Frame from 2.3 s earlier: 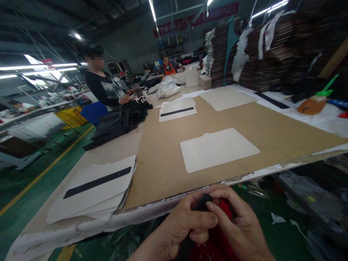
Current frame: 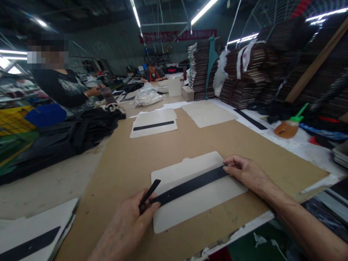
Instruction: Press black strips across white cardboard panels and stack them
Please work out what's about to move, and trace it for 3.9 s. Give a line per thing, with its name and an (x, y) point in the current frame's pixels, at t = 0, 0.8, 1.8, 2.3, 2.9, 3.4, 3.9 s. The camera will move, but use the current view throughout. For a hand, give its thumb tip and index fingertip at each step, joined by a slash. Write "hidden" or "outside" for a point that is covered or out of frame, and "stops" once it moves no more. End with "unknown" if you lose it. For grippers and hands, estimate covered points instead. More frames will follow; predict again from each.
black strip: (189, 186) (189, 183) (189, 183) (193, 184) (196, 183) stops
black strip: (149, 194) (149, 194) (150, 195) (154, 196) (156, 194) (156, 191) (155, 188)
left hand: (159, 202)/(157, 203) (160, 197)/(157, 192) (160, 196)/(159, 188) (161, 200)/(162, 199) (161, 198)/(163, 198) (161, 195)/(163, 193) (161, 195)/(161, 195)

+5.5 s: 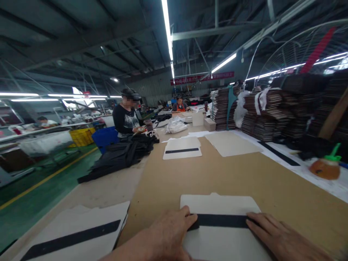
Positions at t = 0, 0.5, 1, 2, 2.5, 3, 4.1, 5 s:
white cardboard panel: (224, 226) (222, 218) (192, 152) (182, 151) stops
black strip: (223, 220) (221, 220) (192, 151) (182, 152) stops
white cardboard panel: (232, 144) (232, 144) (232, 144) (232, 144) (231, 143) (235, 151) (217, 240) (204, 234)
black strip: (193, 225) (152, 222) (172, 152) (168, 156) (223, 151) (223, 160) outside outside
left hand: outside/(198, 219) (189, 239)/(191, 227) (162, 155)/(172, 153) (164, 160)/(169, 154) (219, 154)/(218, 153) (221, 163)/(223, 162) outside outside

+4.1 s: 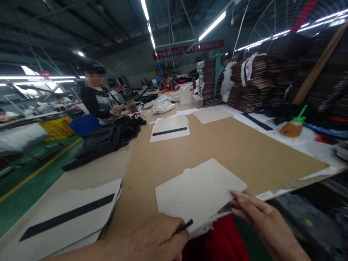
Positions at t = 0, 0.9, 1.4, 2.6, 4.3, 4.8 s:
white cardboard panel: (198, 193) (189, 192) stops
black strip: (184, 227) (206, 226) (188, 193) (186, 190) (190, 188) (189, 188)
left hand: (191, 235)/outside (194, 246)/outside (162, 203)/(162, 212) (163, 199)/(161, 204) (161, 201)/(163, 202) (161, 201)/(163, 202)
right hand: (238, 195)/(229, 193) (224, 211)/(227, 225) (218, 175)/(221, 173) (214, 173)/(215, 173) unknown

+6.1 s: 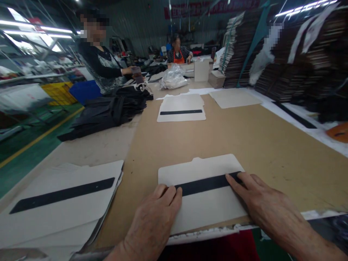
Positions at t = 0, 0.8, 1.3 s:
white cardboard panel: (204, 191) (190, 132) (182, 100)
black strip: (205, 184) (191, 133) (183, 102)

